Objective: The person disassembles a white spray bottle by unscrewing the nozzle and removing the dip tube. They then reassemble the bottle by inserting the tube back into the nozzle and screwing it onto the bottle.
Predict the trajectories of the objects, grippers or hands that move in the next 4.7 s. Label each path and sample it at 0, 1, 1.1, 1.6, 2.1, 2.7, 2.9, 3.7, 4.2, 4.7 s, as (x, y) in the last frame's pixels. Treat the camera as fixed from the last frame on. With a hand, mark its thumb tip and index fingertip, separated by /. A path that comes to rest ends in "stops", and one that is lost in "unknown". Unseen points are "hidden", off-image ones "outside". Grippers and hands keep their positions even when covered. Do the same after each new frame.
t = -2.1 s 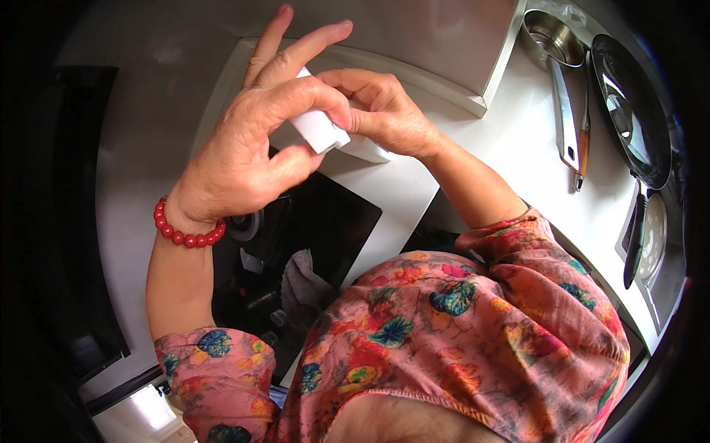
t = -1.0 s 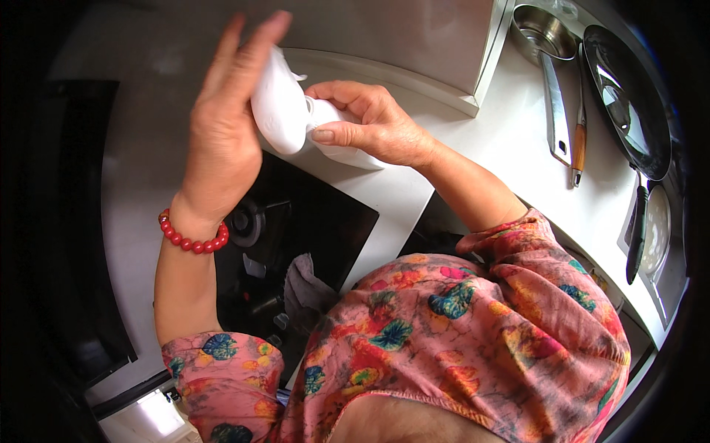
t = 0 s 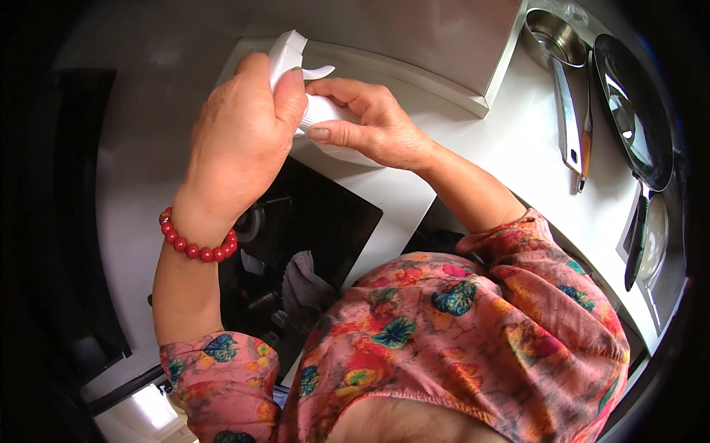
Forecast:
white trigger spray head with dip tube: (282, 72) (300, 133) (301, 130) (300, 132) (305, 101) (290, 110) (316, 100) (303, 135) (296, 99) (244, 66)
white plastic bottle: (344, 144) (360, 140) (360, 139) (356, 135) (360, 140) (352, 144) (359, 152) (353, 161) (344, 154) (342, 151)
left hand: (296, 72)/(270, 89) (289, 137)/(328, 108) (289, 139)/(337, 109) (316, 107)/(343, 113) (317, 123)/(336, 38) (309, 98)/(292, 65) (314, 119)/(320, 68) (302, 114)/(350, 96) (309, 105)/(337, 22) (258, 82)/(263, 11)
right hand: (313, 133)/(301, 97) (333, 136)/(303, 101) (334, 135)/(303, 99) (333, 142)/(304, 104) (325, 145)/(311, 118) (320, 142)/(305, 113) (322, 142)/(305, 117) (319, 153)/(308, 109) (314, 160)/(318, 115) (311, 162)/(317, 114)

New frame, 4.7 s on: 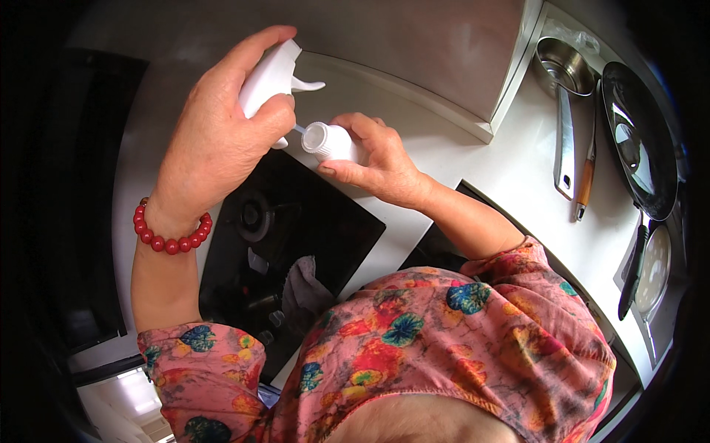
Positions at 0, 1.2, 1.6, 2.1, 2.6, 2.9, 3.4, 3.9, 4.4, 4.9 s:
white trigger spray head with dip tube: (270, 84) (273, 115) (292, 136) (299, 173) (269, 174) (261, 170) (261, 173) (258, 179) (249, 175) (268, 166)
white plastic bottle: (351, 166) (348, 179) (353, 182) (379, 208) (373, 184) (365, 186) (351, 190) (340, 188) stops
white ribbed screw collar: (317, 138) (339, 141) (356, 146) (373, 183) (342, 181) (329, 176) (310, 183) (300, 182) stops
left hand: (281, 100)/(288, 36) (288, 116)/(281, 66) (291, 127)/(291, 69) (307, 206)/(315, 99) (254, 166)/(260, 110) (241, 152)/(266, 116) (242, 152)/(276, 125) (244, 157)/(281, 134) (234, 150)/(264, 128) (253, 150)/(265, 106)
right hand: (322, 174)/(331, 131) (335, 164)/(327, 134) (352, 174)/(341, 142) (368, 212)/(357, 177) (348, 210)/(336, 168) (348, 209)/(329, 144) (356, 210)/(342, 161) (351, 208)/(342, 169) stops

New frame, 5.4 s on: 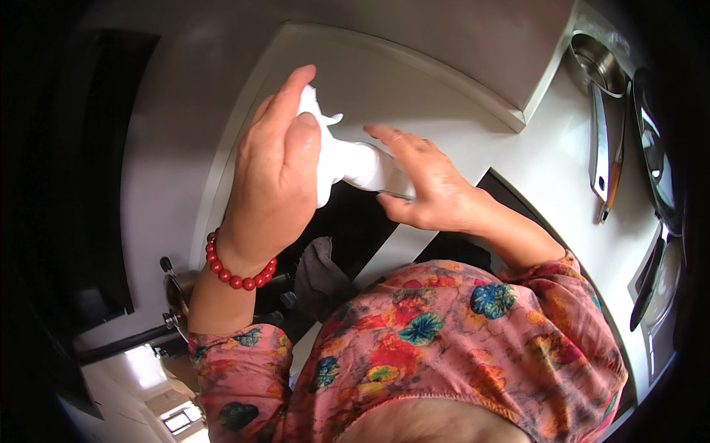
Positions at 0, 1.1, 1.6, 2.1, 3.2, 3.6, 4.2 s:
white trigger spray head with dip tube: (321, 138) (341, 94) (350, 104) (385, 82) (375, 100) (362, 87) (328, 96)
white plastic bottle: (377, 171) (396, 124) (413, 118) (418, 117) (415, 129) (410, 128) (398, 130)
white ribbed screw collar: hidden hidden hidden (426, 86) (424, 98) (422, 102) (407, 103)
left hand: (303, 119)/(310, 85) (415, 128)/(391, 112) (422, 120)/(401, 99) (435, 119)/(398, 104) (431, 140)/(392, 115) (425, 137)/(383, 114) (416, 136)/(378, 114)
right hand: (381, 190)/(377, 126) (354, 112)/(343, 80) (364, 119)/(336, 92) (350, 82)/(379, 57) (431, 102)/(314, 92) (388, 109)/(344, 79) (349, 129)/(320, 79)

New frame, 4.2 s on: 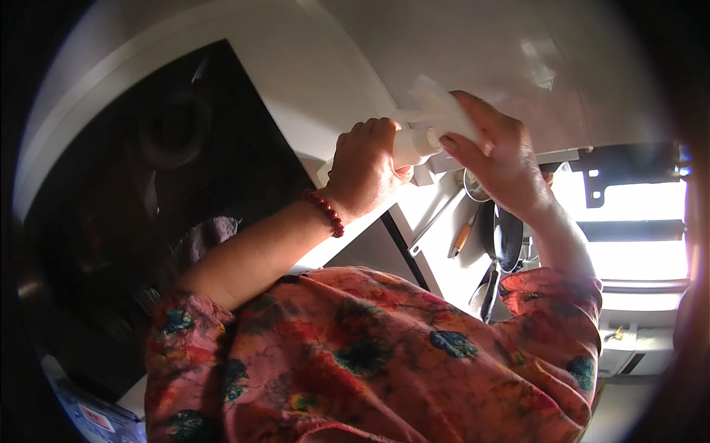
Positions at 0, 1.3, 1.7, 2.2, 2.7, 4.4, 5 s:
white trigger spray head with dip tube: (446, 113) (387, 111) (412, 110) (412, 110) (416, 108) (431, 106) (452, 96)
white plastic bottle: (397, 151) (355, 169) (380, 162) (381, 163) (381, 162) (366, 146) (379, 161)
white ribbed screw collar: (424, 140) hidden hidden hidden hidden hidden (421, 125)
left hand: (402, 161)/(398, 132) (361, 173)/(325, 114) (371, 178)/(349, 134) (371, 181)/(345, 129) (375, 179)/(349, 129) (371, 174)/(351, 127) (379, 140)/(353, 76)
right hand: (444, 141)/(446, 99) (380, 168)/(413, 104) (400, 150)/(402, 82) (389, 134)/(379, 107) (385, 127)/(383, 109) (421, 126)/(427, 74) (473, 120)/(445, 64)

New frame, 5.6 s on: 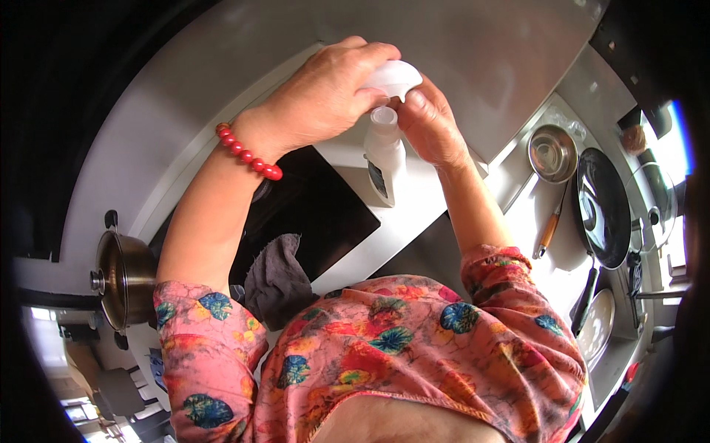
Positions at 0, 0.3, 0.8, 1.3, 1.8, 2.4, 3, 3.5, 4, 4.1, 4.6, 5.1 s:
white trigger spray head with dip tube: (390, 79) (361, 50) (363, 25) outside outside hidden outside hidden outside outside outside (302, 72)
left hand: (378, 87)/(393, 57) (371, 68)/(380, 35) (377, 46)/(385, 3) outside outside unknown
right hand: (409, 95)/(380, 74) (371, 136)/(365, 106) (366, 134)/(364, 110) (367, 137)/(367, 106) (369, 136)/(367, 109) (366, 135)/(364, 106) (372, 138)/(370, 109) (373, 132)/(369, 99) (380, 136)/(381, 100) (384, 134)/(383, 101) (408, 114)/(407, 90) (419, 139)/(417, 129)

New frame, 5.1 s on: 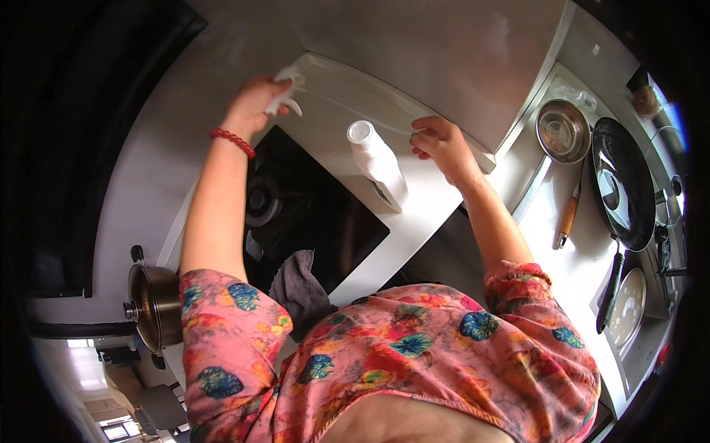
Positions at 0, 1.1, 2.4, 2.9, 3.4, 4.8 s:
white plastic bottle: (379, 168) (387, 192) (378, 182) (379, 178) stops
white ribbed screw collar: (361, 134) hidden (363, 140) (360, 137) (357, 134) (327, 118)
left hand: (288, 78)/(289, 78) (383, 142)/(365, 133) (361, 153)/(362, 129) (356, 148)/(370, 127) (366, 147)/(373, 124) (316, 96)/(339, 111)
right hand: (415, 137)/(414, 126) (361, 168)/(365, 160) (354, 166)/(357, 144) stops

